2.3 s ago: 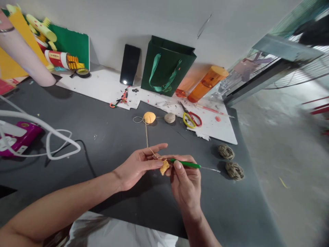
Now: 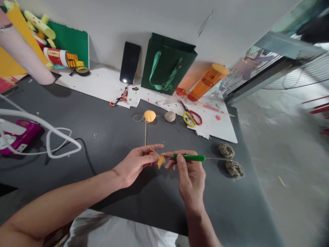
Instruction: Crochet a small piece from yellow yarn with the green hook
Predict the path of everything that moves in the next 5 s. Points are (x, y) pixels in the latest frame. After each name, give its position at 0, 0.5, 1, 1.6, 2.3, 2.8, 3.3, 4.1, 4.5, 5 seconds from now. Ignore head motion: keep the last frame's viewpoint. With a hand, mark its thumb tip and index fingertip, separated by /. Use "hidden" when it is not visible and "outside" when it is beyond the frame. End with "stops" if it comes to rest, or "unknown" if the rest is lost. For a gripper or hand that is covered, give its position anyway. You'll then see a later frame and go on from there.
right hand: (178, 153)/(174, 156) (182, 154)/(177, 156) (177, 154)/(173, 155) (173, 156)/(172, 157) stops

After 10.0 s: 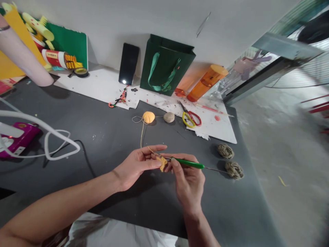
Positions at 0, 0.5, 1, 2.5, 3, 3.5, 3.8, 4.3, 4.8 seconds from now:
green crochet hook: (189, 163) (191, 160) (190, 158) (183, 156) (183, 156) (188, 157) (189, 157) (188, 160) (191, 158)
right hand: (172, 158)/(169, 158) (175, 156)/(173, 158) (177, 155)/(176, 156) (170, 154)/(167, 155) (171, 154)/(169, 155) (175, 156)/(173, 156) (175, 157)/(174, 157) (174, 158)/(172, 159) (178, 157)/(176, 157)

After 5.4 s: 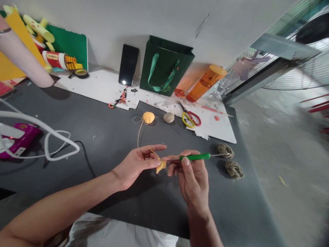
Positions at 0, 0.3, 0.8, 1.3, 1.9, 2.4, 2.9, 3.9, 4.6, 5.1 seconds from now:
green crochet hook: (196, 157) (198, 159) (192, 168) (189, 176) (192, 172) (185, 182) (194, 165) (192, 158) (187, 155) (183, 154)
small yellow crochet piece: (161, 166) (161, 167) (159, 160) (157, 161) (162, 165) (162, 166) (163, 166) (161, 169) (162, 168) (161, 166)
left hand: (165, 162)/(165, 148) (165, 163)/(165, 149) (158, 158)/(166, 151) (158, 161)/(166, 151) (164, 161)/(163, 140) (165, 162)/(164, 140) (165, 165)/(165, 142) (163, 165)/(167, 148) (164, 165)/(168, 152) (163, 165)/(167, 155)
right hand: (184, 156)/(181, 158) (183, 158)/(181, 160) (174, 162)/(169, 160) (170, 167)/(167, 165) (172, 165)/(171, 164) (165, 167)/(167, 167) (180, 161)/(179, 161) (185, 156)/(180, 158) (179, 154)/(175, 156) (174, 153)/(171, 156)

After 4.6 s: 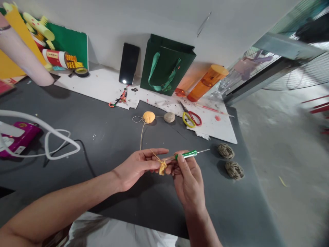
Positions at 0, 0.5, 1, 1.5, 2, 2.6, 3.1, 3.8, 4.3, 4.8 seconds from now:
right hand: (180, 154)/(176, 156) (175, 153)/(171, 156) (174, 152)/(170, 157) (174, 152)/(170, 156) (174, 152)/(170, 156) (174, 153)/(169, 156) (173, 152)/(169, 157) stops

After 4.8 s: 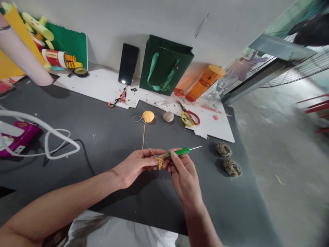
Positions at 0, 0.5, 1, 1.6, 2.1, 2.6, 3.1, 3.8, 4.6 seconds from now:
left hand: (163, 162)/(166, 154) (163, 162)/(166, 154) (164, 163)/(166, 151) (167, 165)/(167, 150) stops

